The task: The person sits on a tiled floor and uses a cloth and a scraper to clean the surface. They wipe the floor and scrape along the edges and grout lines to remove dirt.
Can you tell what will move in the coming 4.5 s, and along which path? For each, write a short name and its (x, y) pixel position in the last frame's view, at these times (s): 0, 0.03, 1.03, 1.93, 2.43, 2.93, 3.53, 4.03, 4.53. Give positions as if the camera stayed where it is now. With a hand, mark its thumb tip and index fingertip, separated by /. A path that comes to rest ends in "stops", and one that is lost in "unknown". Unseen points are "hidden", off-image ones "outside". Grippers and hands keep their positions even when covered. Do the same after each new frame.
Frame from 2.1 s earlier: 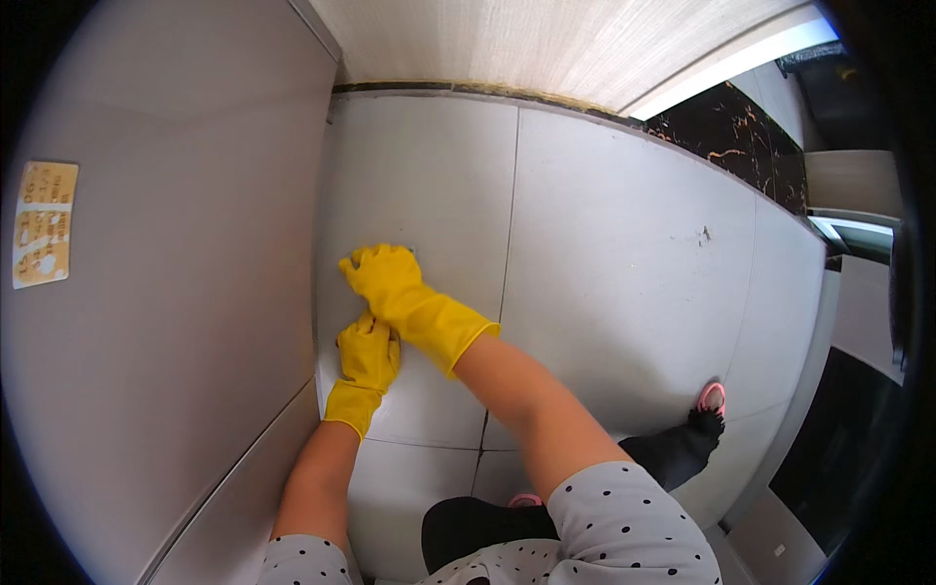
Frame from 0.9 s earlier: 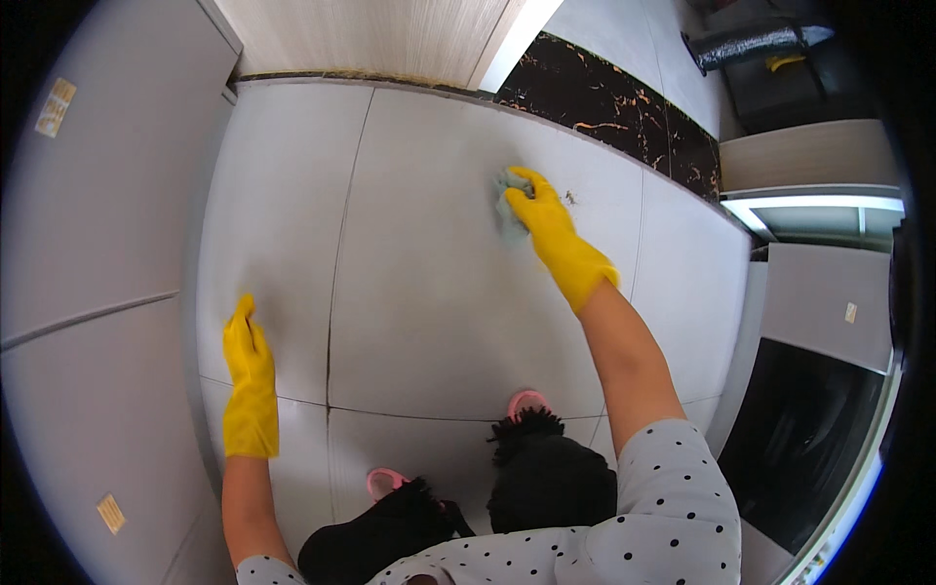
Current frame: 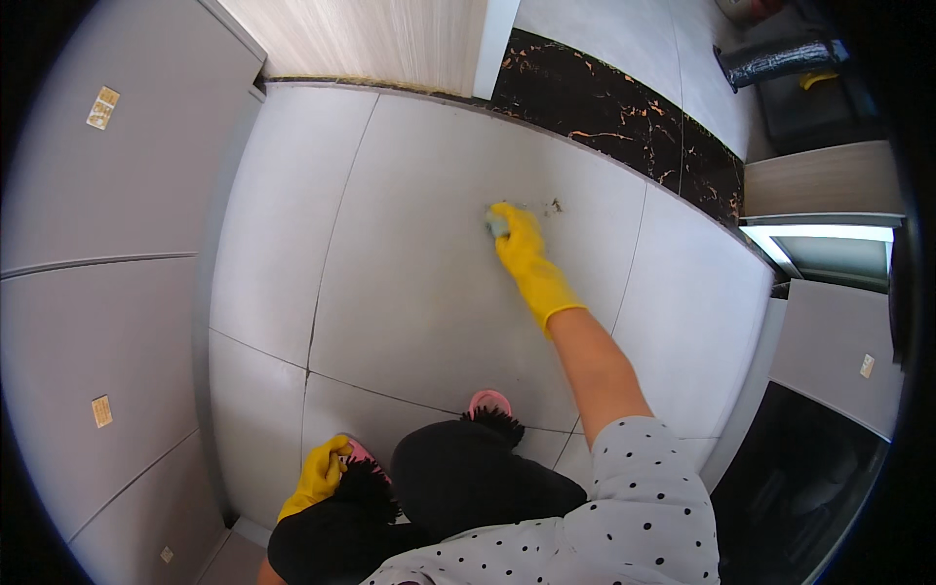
light green cloth: (497, 224) (497, 217) (481, 210) (494, 298) (517, 336) (583, 391) (556, 312) (497, 308) (604, 350)
red-handled scraper: hidden hidden hidden (438, 308) (460, 292) (488, 273) (430, 230) (449, 322) (508, 358)
left hand: (335, 457)/(341, 444) (335, 457)/(341, 444) (350, 259)/(363, 253) (488, 266)/(483, 274) (528, 330)/(518, 317) (517, 276)/(522, 255) (464, 226)/(470, 208) (474, 303)/(484, 302) (524, 327)/(533, 331)
right hand: (485, 243)/(481, 222) (495, 229)/(492, 206) (491, 215)/(493, 199) (506, 324)/(510, 307) (529, 348)/(520, 334) (582, 390)/(592, 383) (563, 307)/(577, 300) (504, 307)/(522, 295) (539, 378)/(547, 363)

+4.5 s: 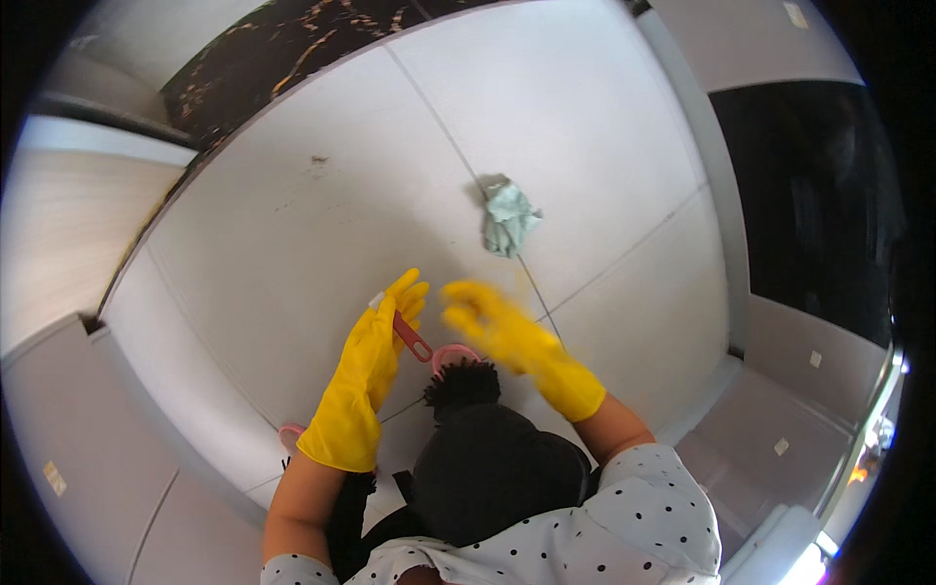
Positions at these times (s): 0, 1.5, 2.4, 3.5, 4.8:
light green cloth: (507, 216) (507, 216) (507, 216) (507, 216) (421, 197)
red-handled scraper: (404, 329) (467, 312) (543, 307) (445, 366) (374, 314)
right hand: (451, 318)/(453, 291) (462, 305)/(453, 330) (539, 302)/(522, 310) (443, 360)/(430, 367) (419, 225)/(416, 203)

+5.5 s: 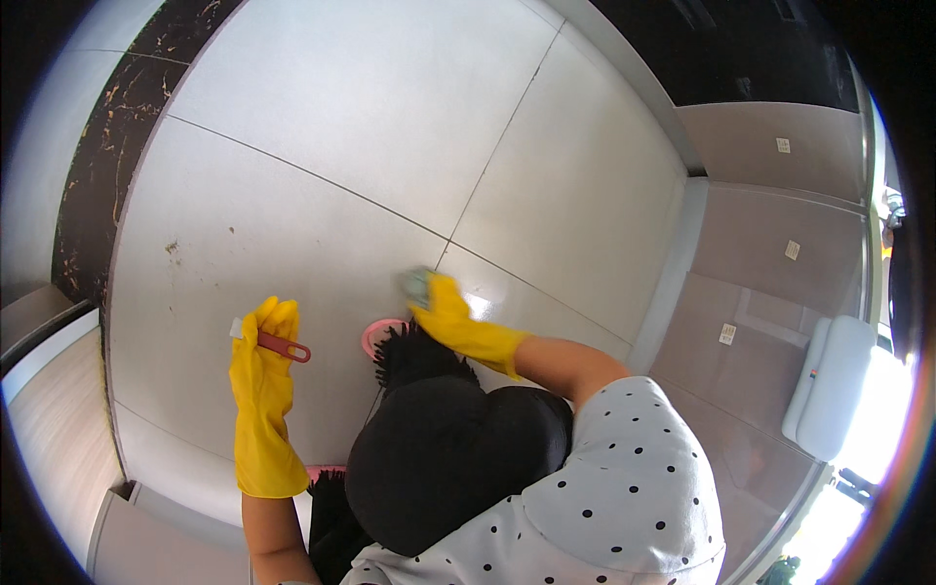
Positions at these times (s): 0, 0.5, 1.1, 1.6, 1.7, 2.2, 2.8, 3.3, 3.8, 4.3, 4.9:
light green cloth: (418, 285) (522, 252) (361, 246) (495, 196) (495, 196) (495, 196) (495, 196) (495, 196) (493, 190) (372, 222) (308, 254)
red-handled scraper: (273, 342) (260, 355) (270, 329) (345, 320) (370, 312) (467, 286) (459, 282) (399, 304) (310, 338) (292, 346) (235, 366)
left hand: (247, 322)/(268, 305) (229, 335)/(253, 319) (238, 307)/(262, 290) (331, 301)/(352, 276) (358, 300)/(374, 279) (323, 311)/(341, 298) (324, 310)/(341, 297) (354, 314)/(368, 305) (288, 308)/(313, 293) (259, 319)/(283, 300) (197, 348)/(216, 321)
right hand: (409, 304)/(412, 273) (508, 261)/(528, 240) (364, 260)/(363, 234) (436, 264)/(436, 232) (378, 331)/(373, 316) (465, 279)/(453, 303) (457, 274)/(441, 299) (374, 327)/(363, 349) (495, 194)/(498, 173) (381, 242)/(373, 223) (358, 265)/(353, 240)

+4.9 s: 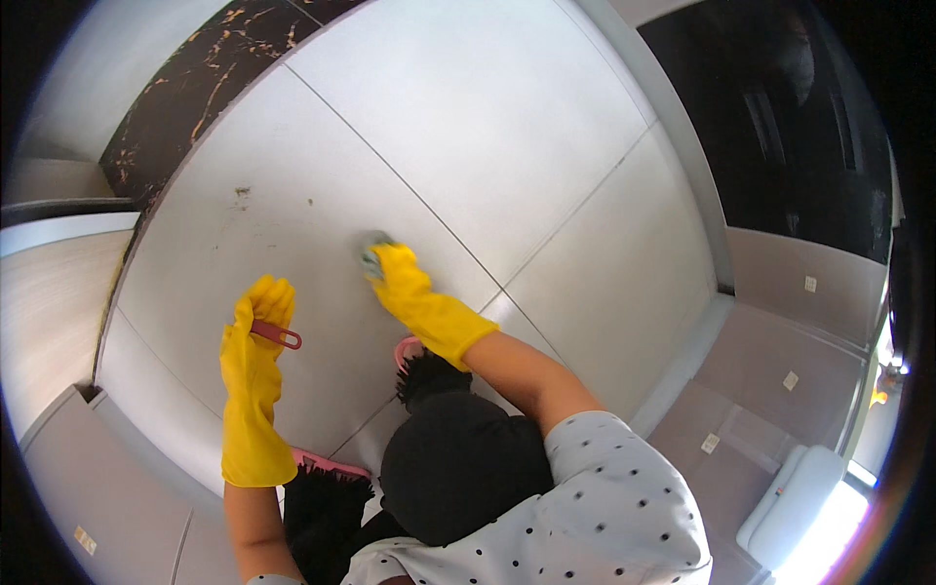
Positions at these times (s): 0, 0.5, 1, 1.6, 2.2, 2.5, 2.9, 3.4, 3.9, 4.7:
light green cloth: (374, 254) (369, 233) (304, 263) (352, 347) (357, 315) (345, 305) (366, 288) (371, 249) (355, 174) hidden
red-handled scraper: (268, 331) (201, 423) (235, 484) (244, 468) (253, 463) (252, 461) (253, 456) (259, 451) (251, 454) hidden
left hand: (238, 300)/(263, 282) (181, 401)/(196, 385) (217, 472)/(225, 455) (231, 456)/(240, 440) (241, 451)/(251, 434) (239, 447)/(250, 430) (245, 443)/(256, 425) (246, 436)/(257, 418) (240, 439)/(252, 423) (245, 475)/(242, 466)
right hand: (407, 280)/(412, 256) (374, 248)/(377, 224) (339, 267)/(321, 254) (390, 342)/(364, 346) (387, 299)/(362, 298) (382, 303)/(354, 288) (407, 275)/(378, 277) (385, 256)/(384, 224) (362, 182)/(369, 153) (204, 365)/(190, 355)

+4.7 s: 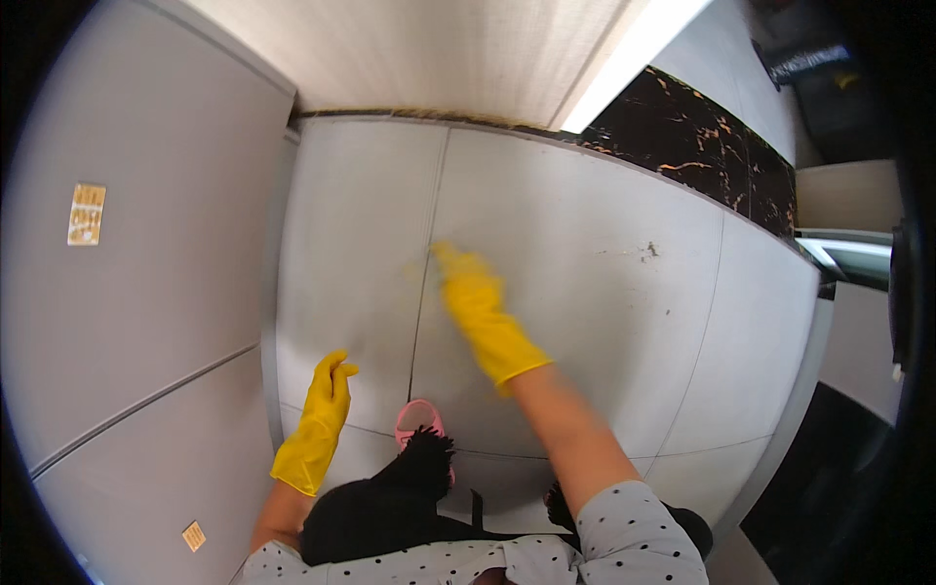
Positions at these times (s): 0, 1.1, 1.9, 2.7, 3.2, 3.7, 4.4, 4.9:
light green cloth: hidden (533, 234) (497, 238) (347, 173) (400, 222) (398, 172) (307, 143) (305, 129)
red-handled scraper: hidden (328, 383) (328, 391) (331, 243) (333, 244) (333, 246) stops
left hand: (343, 373)/(343, 361) (337, 378)/(337, 363) (333, 386)/(333, 372) (331, 243)/(323, 217) (333, 248)/(326, 218) unknown
right hand: (449, 272)/(443, 248) (538, 245)/(535, 215) (502, 248)/(481, 218) (348, 183)/(353, 156) (401, 199)/(409, 196) (397, 200)/(396, 171) (317, 152)/(317, 130) (298, 138)/(301, 127)

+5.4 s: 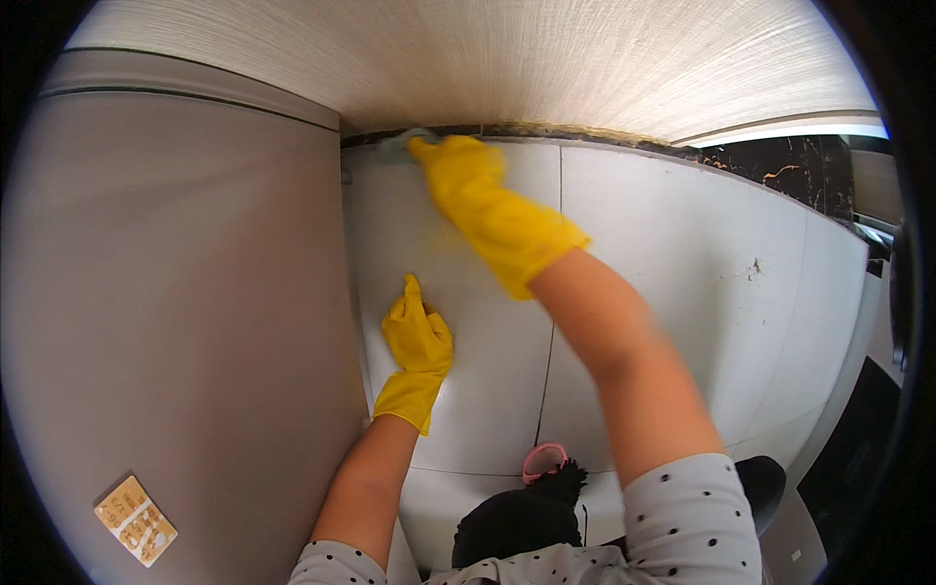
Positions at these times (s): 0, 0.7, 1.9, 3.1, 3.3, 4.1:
light green cloth: (405, 145) (429, 197) (371, 177) (604, 289) (584, 256) (383, 150)
right hand: (435, 169)/(419, 141) (445, 239)/(421, 217) (383, 205)/(368, 169) (593, 277)/(581, 247) (591, 236)/(598, 200) (386, 178)/(368, 164)

